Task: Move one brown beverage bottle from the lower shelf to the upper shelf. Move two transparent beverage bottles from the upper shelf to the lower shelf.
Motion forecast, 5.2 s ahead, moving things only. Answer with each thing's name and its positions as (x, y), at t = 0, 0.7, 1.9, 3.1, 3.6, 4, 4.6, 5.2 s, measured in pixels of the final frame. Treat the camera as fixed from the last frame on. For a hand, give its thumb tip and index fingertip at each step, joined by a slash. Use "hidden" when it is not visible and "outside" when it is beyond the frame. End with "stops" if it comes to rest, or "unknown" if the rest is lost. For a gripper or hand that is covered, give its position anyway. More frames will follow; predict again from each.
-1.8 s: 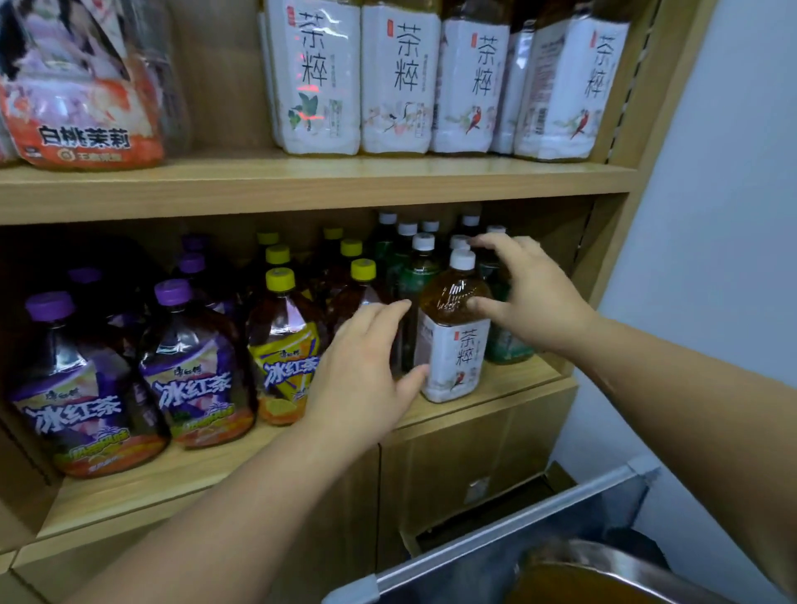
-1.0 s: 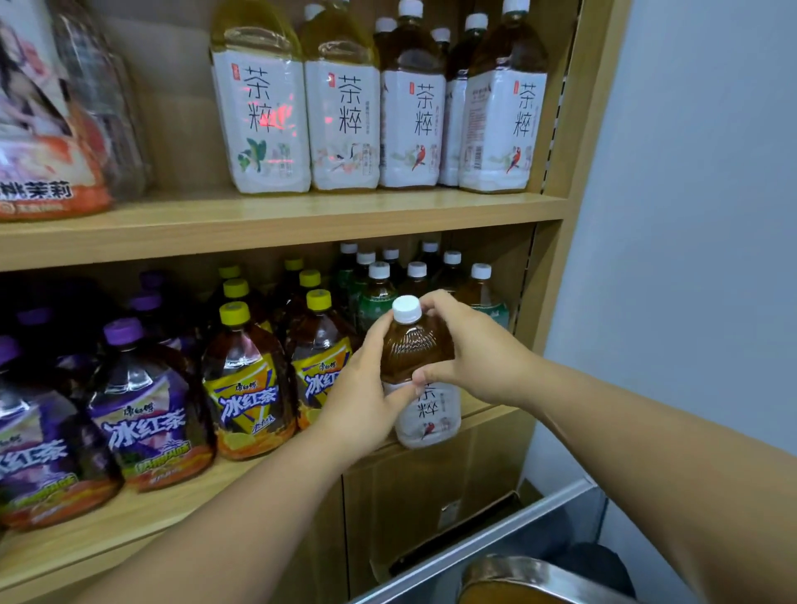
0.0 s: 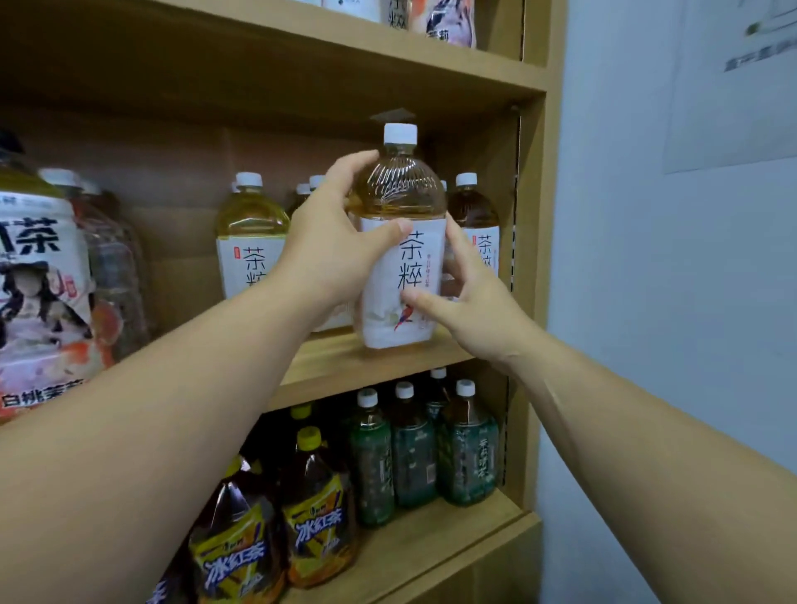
brown tea bottle with red bird label: (398, 243) (400, 259) (416, 257) stops
left hand: (405, 223)/(381, 156) (397, 293)/(374, 243) (407, 288)/(382, 247) outside unknown
right hand: (408, 295)/(436, 212) (427, 300)/(440, 251) (423, 309)/(441, 249) outside unknown

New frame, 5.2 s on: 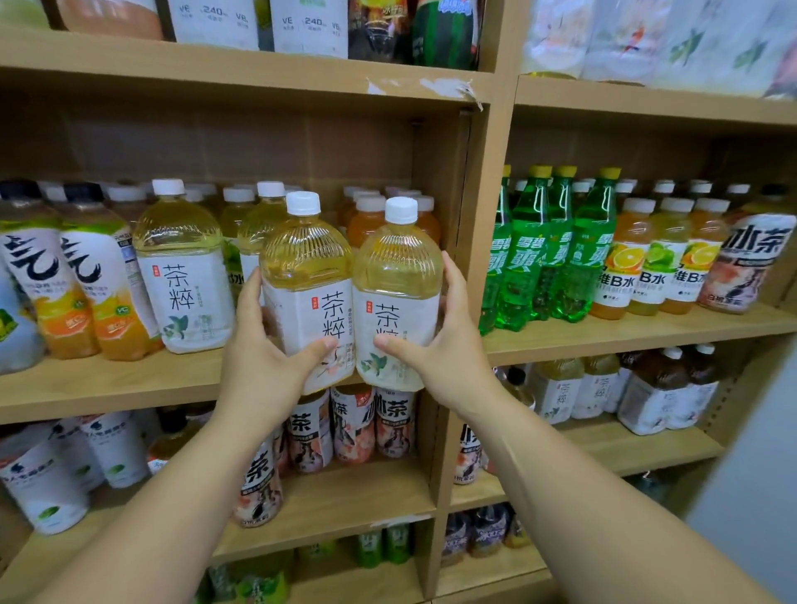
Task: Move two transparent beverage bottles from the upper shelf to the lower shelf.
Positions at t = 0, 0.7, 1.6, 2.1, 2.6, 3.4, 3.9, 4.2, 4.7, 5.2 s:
golden tea bottle with white label: (309, 296) (556, 353) (571, 451) (566, 437) (574, 444) (640, 417) (633, 416) (624, 414) (605, 398) (610, 396)
pale tea bottle with green leaf label: (397, 299) (629, 376) (612, 414) (595, 409) (585, 398) (624, 390) (624, 390) (624, 390) (614, 392) (602, 396)
left hand: (336, 341)/(265, 264) (589, 409)/(541, 316) (593, 487)/(556, 425) (593, 463)/(549, 413) (599, 471)/(557, 420) (667, 440)/(628, 393) (647, 430)/(639, 401) (603, 411)/(565, 379) (597, 395)/(588, 391) (600, 400)/(566, 374)
right hand: (376, 339)/(440, 250) (629, 420)/(638, 335) (606, 439)/(610, 401) (592, 439)/(587, 406) (578, 425)/(583, 412) (661, 440)/(648, 406) (644, 444)/(644, 402) (627, 437)/(644, 404) (615, 418)/(628, 397) (617, 420)/(636, 395)

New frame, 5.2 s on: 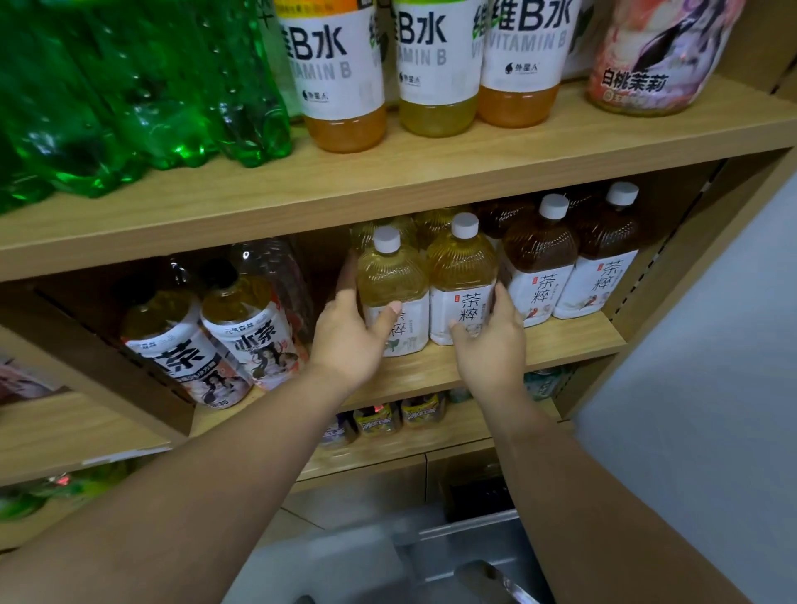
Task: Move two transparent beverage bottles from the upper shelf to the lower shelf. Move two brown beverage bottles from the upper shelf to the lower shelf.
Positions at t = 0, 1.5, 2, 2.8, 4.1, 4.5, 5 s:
black-capped iced tea bottle: (184, 346) (194, 328) (204, 343) outside outside outside outside
black-capped iced tea bottle: (253, 329) (267, 331) (298, 342) (225, 414) outside outside outside
left hand: (398, 299)/(361, 256) (198, 342)/(159, 325) (220, 346)/(167, 311) outside outside outside outside
right hand: (453, 320)/(496, 281) (240, 345)/(277, 292) (287, 364)/(321, 298) (187, 428)/(237, 331) outside outside outside/(21, 345)

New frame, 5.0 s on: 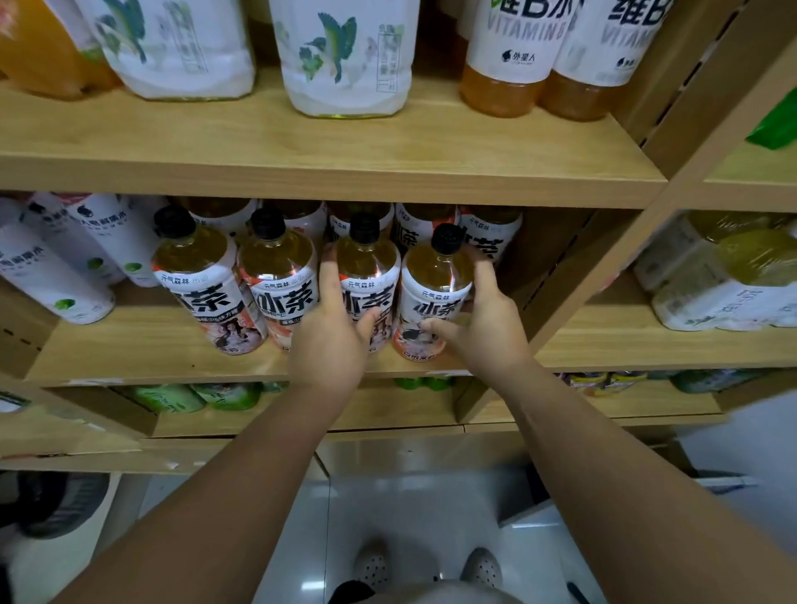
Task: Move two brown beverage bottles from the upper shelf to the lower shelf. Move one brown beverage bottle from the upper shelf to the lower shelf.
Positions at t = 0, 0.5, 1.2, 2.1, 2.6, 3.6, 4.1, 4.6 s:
black-capped iced tea bottle: hidden hidden hidden outside outside outside outside (673, 361)
left hand: (371, 307)/(327, 257) (368, 304)/(326, 257) (528, 305)/(491, 229) outside outside outside outside (661, 377)/(680, 279)
right hand: (423, 323)/(459, 261) (420, 310)/(461, 239) (584, 282)/(612, 236) outside outside outside outside (657, 404)/(660, 320)

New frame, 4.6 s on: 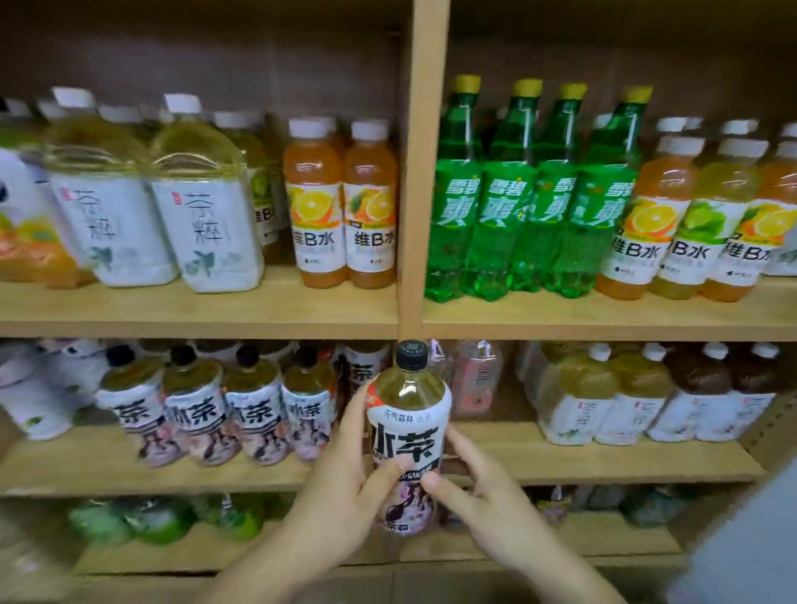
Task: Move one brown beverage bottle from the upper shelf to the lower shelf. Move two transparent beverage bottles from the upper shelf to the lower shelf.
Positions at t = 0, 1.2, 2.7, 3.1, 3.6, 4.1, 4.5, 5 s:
black-capped iced tea bottle: (406, 438) (358, 421) (368, 395) (346, 417) stops
pale tea bottle with green leaf label: (106, 197) (106, 197) (106, 197) (106, 197) (106, 197) (139, 192) (131, 188) (138, 186)
pale tea bottle with green leaf label: (205, 199) (205, 199) (205, 199) (205, 199) (205, 199) (236, 196) (240, 207) (254, 212)
left hand: (405, 452)/(388, 378) (345, 426)/(342, 373) (366, 402)/(351, 376) (323, 401)/(307, 355) (119, 278)/(82, 237) (133, 254)/(71, 194) (142, 237)/(33, 167) (175, 233)/(49, 170)
right hand: (416, 479)/(428, 414) (345, 463)/(380, 421) (366, 475)/(370, 417) (338, 411)/(334, 391) (193, 255)/(229, 212) (164, 249)/(260, 174) (172, 255)/(265, 178) (186, 271)/(282, 176)

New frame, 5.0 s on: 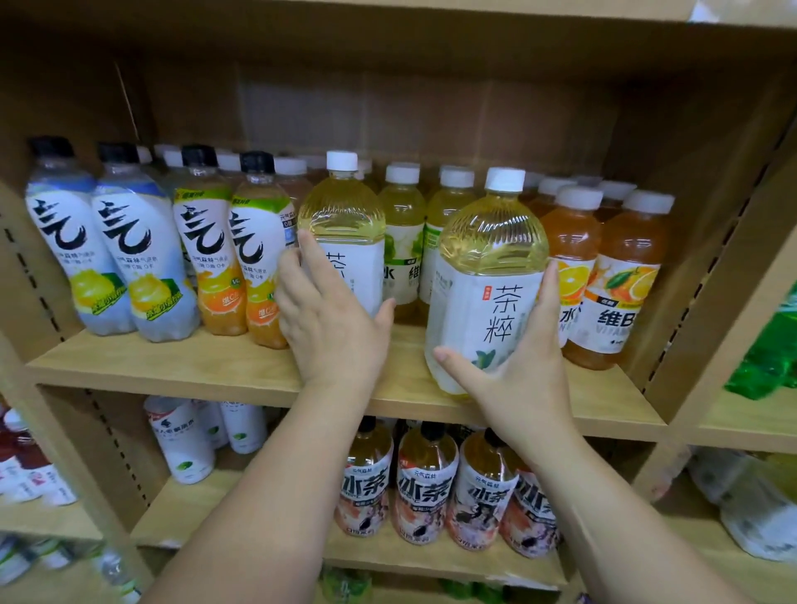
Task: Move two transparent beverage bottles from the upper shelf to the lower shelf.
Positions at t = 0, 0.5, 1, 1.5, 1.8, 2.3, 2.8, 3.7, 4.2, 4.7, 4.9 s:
pale tea bottle with green leaf label: (342, 243) (346, 249) (358, 287) (366, 284) (378, 286) (503, 302) outside outside outside outside outside
pale tea bottle with green leaf label: (487, 284) (490, 283) (490, 285) (492, 292) (499, 299) (666, 337) outside outside outside outside outside
left hand: (390, 299)/(298, 235) (393, 300)/(298, 235) (409, 343)/(300, 253) (388, 350)/(314, 255) (398, 351)/(308, 245) (551, 402)/(456, 264) outside outside outside outside outside
right hand: (433, 351)/(560, 257) (445, 352)/(564, 254) (448, 353)/(544, 261) (454, 350)/(523, 278) (455, 361)/(550, 278) (615, 418)/(767, 312) outside outside outside outside outside

